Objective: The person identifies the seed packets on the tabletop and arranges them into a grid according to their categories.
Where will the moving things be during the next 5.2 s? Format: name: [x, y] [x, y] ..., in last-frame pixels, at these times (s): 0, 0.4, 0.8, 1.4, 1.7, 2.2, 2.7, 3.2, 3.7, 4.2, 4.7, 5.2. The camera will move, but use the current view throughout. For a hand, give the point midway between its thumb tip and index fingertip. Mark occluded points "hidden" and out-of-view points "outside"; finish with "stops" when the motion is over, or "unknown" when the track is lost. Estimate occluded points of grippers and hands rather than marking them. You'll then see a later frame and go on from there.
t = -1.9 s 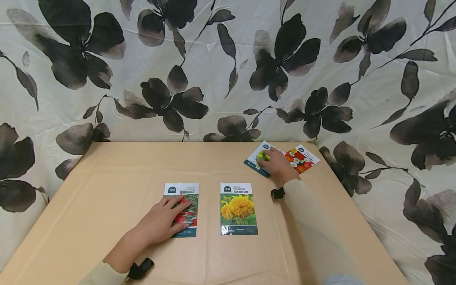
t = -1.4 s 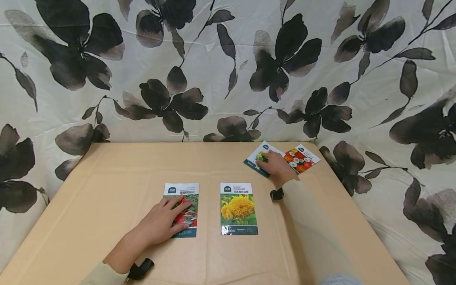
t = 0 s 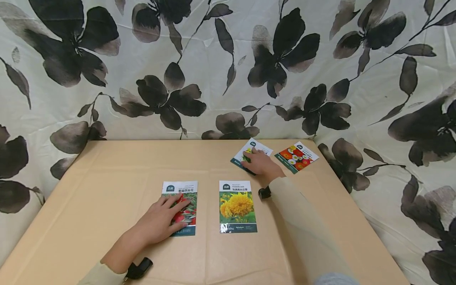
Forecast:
white seed packet with yellow dandelions: [252, 156] [245, 157] [240, 157] [229, 159] [225, 159] [217, 160] [209, 159] [200, 160] [189, 160] [186, 160] stops
right hand: [242, 158] [235, 161] [230, 161] [219, 162] unknown

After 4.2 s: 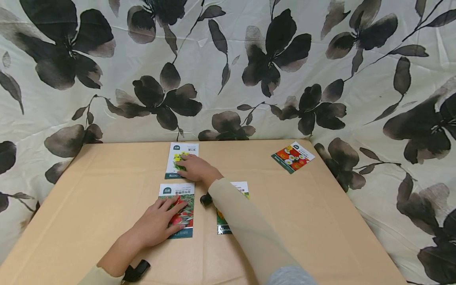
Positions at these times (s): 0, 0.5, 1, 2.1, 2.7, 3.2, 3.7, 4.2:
right hand: [174, 168] [172, 168] [171, 168] [206, 160] [223, 160] [244, 157] [263, 155] [275, 155]

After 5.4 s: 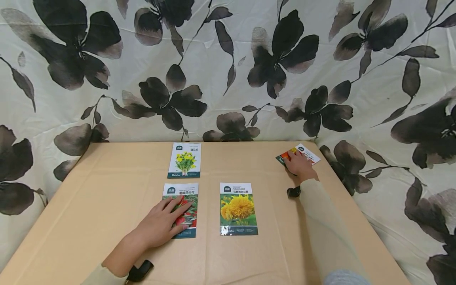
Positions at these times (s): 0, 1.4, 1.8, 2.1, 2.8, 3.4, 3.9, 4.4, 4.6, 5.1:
seed packet with red, orange and white flowers: [298, 158] [294, 159] [290, 158] [286, 159] [277, 159] [267, 160] [256, 159] [247, 158] [244, 159] [239, 159]
right hand: [286, 155] [283, 156] [277, 157] [274, 157] [264, 159] [254, 160] [243, 161] [235, 161] [232, 161] [227, 163]

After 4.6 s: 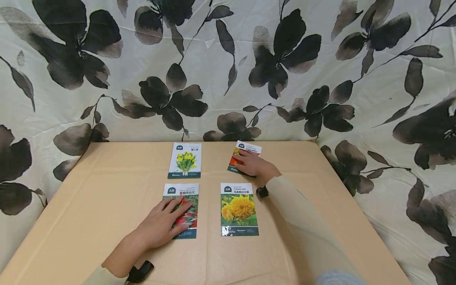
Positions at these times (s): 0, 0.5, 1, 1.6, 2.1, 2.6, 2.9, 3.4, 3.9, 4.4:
seed packet with red, orange and white flowers: [244, 158] [239, 159] [237, 158] [234, 159] stops
right hand: [232, 161] [228, 162] [225, 163] [222, 164] unknown

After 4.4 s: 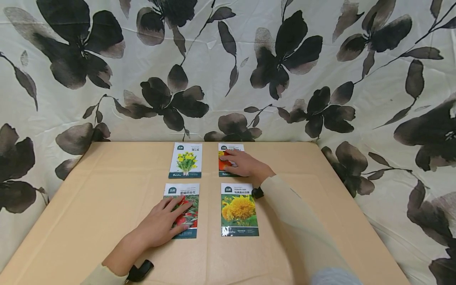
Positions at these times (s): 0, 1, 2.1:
right hand: [221, 164] [225, 196] [224, 208]

